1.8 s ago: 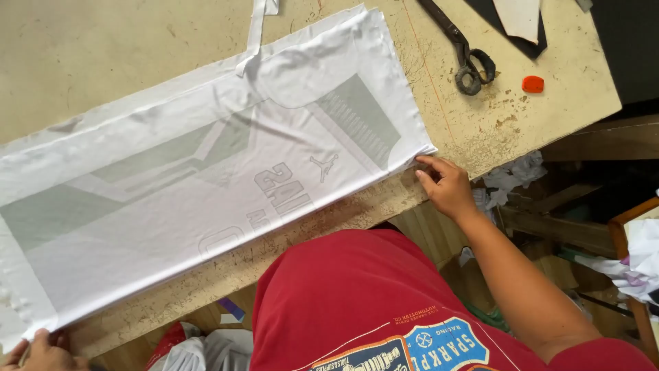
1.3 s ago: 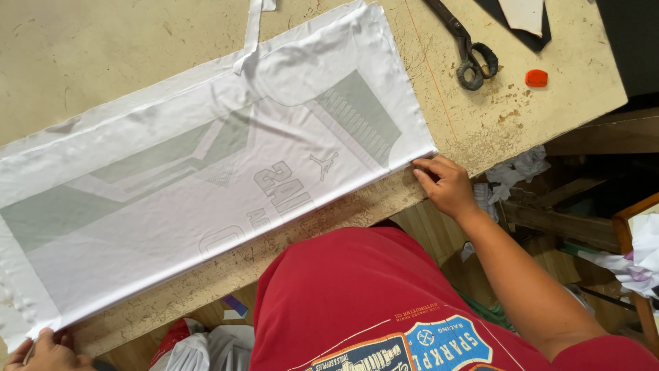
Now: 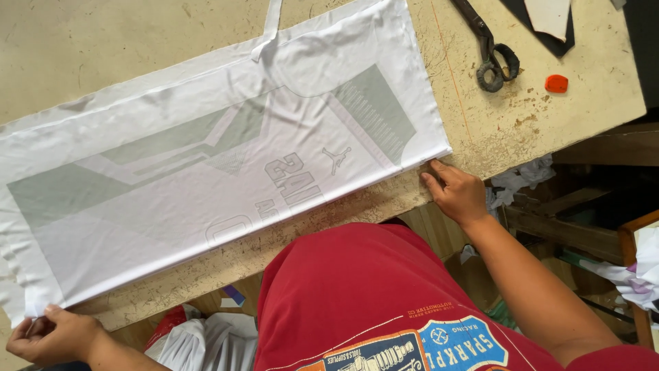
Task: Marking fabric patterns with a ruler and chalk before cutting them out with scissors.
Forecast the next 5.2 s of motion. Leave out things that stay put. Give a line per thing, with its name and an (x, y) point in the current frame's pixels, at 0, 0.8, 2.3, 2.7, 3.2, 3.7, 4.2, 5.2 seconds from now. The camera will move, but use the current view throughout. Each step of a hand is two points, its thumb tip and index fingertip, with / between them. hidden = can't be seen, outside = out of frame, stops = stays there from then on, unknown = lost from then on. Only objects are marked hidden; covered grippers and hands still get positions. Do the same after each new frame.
bunch of white fabric scrap strips: (272, 15) (272, 15) (272, 15) (272, 15) (272, 15) outside outside outside
left hand: (44, 311)/(29, 323) (47, 313)/(29, 324) (46, 173)/(1, 163) (92, 172)/(45, 171) (230, 211)/(218, 213) (238, 214)/(219, 214) (236, 212)/(218, 214) (231, 219)/(211, 218)
right hand: (425, 178)/(432, 163) (430, 181)/(437, 168) (404, 77)/(417, 67) (416, 103)/(421, 97) (404, 97)/(411, 90) outside outside (392, 71)/(395, 57)

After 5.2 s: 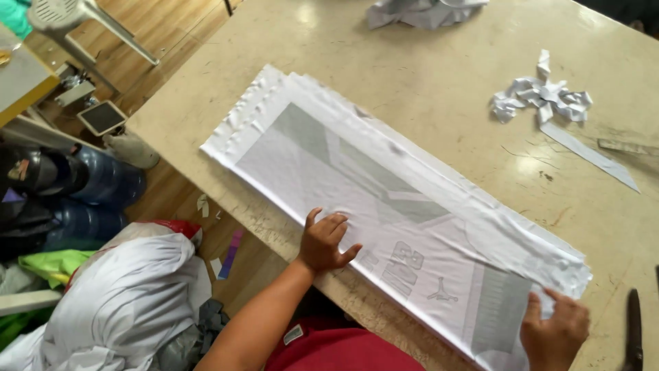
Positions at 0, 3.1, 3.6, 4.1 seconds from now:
left hand: (361, 246)/(347, 230) (483, 362)/(477, 362) unknown

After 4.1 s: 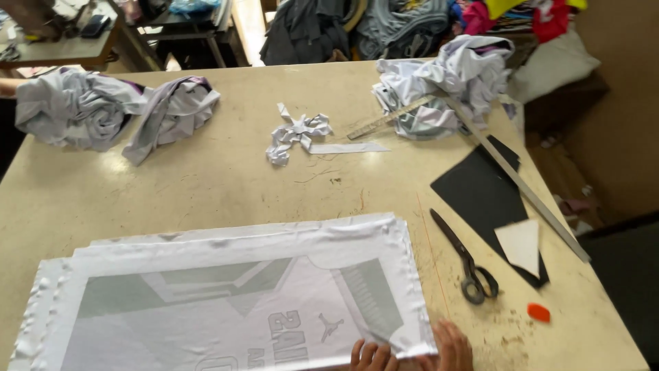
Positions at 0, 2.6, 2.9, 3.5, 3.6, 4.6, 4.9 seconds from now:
L-shaped metal ruler: (494, 153) hidden (479, 142) (371, 370) (379, 369) (230, 336) (196, 353)
left hand: (389, 353)/(392, 363) outside/(394, 367) outside/(394, 366) (393, 367)/(397, 363) (378, 357)/outside (327, 356)/outside (303, 354)/(323, 370)

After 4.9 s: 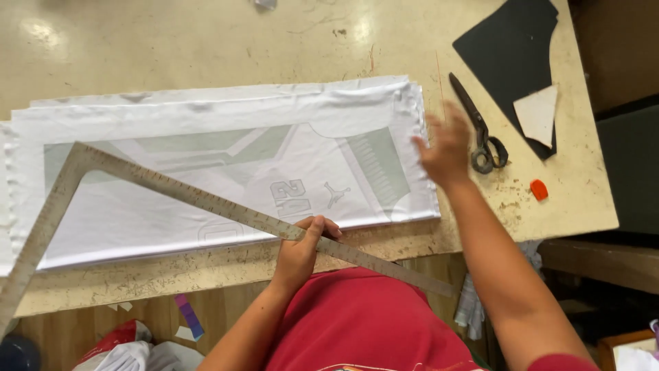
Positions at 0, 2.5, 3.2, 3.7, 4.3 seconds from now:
L-shaped metal ruler: (211, 202) (243, 194) (392, 190) (404, 186) (417, 183)
left hand: (320, 215)/(340, 230) (330, 237)/(320, 243) (383, 250)/(390, 228) (401, 200)/(393, 167) (405, 201)/(393, 159)
right hand: (411, 134)/(425, 114) (376, 248)/(382, 250) (410, 301)/(413, 318) (415, 305)/(415, 310) (529, 201)/(544, 197)

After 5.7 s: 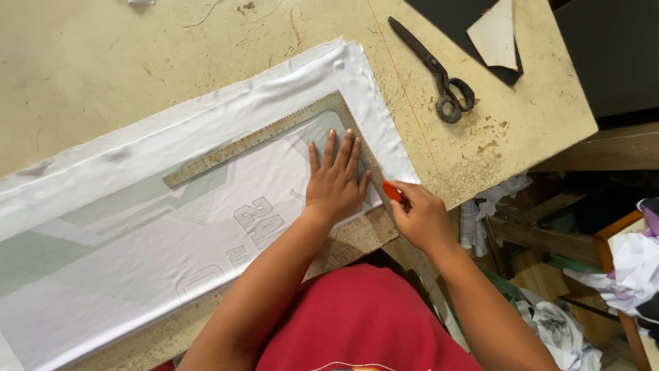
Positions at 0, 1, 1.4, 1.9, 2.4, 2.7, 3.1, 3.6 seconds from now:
L-shaped metal ruler: (376, 175) (376, 175) (376, 175) (376, 175) (374, 170) (352, 178) (358, 179) (358, 176)
orange tailor's chalk: (392, 192) (370, 161) (355, 154) (386, 209) (407, 248) (392, 261) (393, 264) (398, 265)
left hand: (372, 173)/(357, 140) (369, 181)/(351, 134) (368, 191)/(352, 140) (374, 179)/(351, 132) (373, 178)/(354, 135) (359, 187)/(332, 141) (363, 190)/(335, 145) (365, 193)/(337, 146)
right hand: (392, 204)/(390, 184) (372, 177)/(368, 159) (364, 163)/(360, 145) unknown

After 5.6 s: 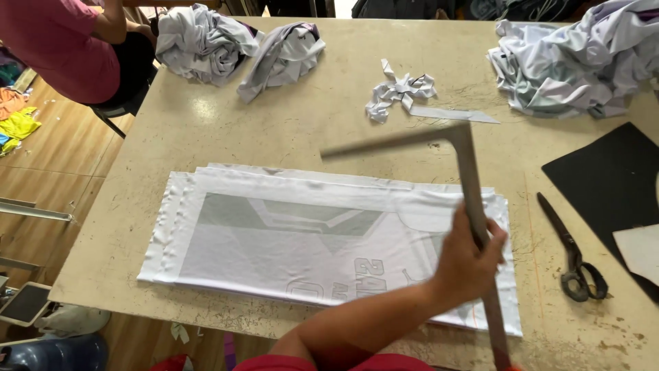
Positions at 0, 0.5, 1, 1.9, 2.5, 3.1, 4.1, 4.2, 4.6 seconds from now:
L-shaped metal ruler: (478, 222) (274, 161) (440, 251) (361, 277) (349, 281) (359, 283) stops
orange tailor's chalk: hidden hidden (583, 358) outside outside outside (479, 286) (478, 285) (507, 289)
left hand: (503, 232)/(489, 212) (323, 13)/(308, 55) (493, 253)/(517, 235) (430, 282)/(435, 274) (430, 289)/(434, 280) stops

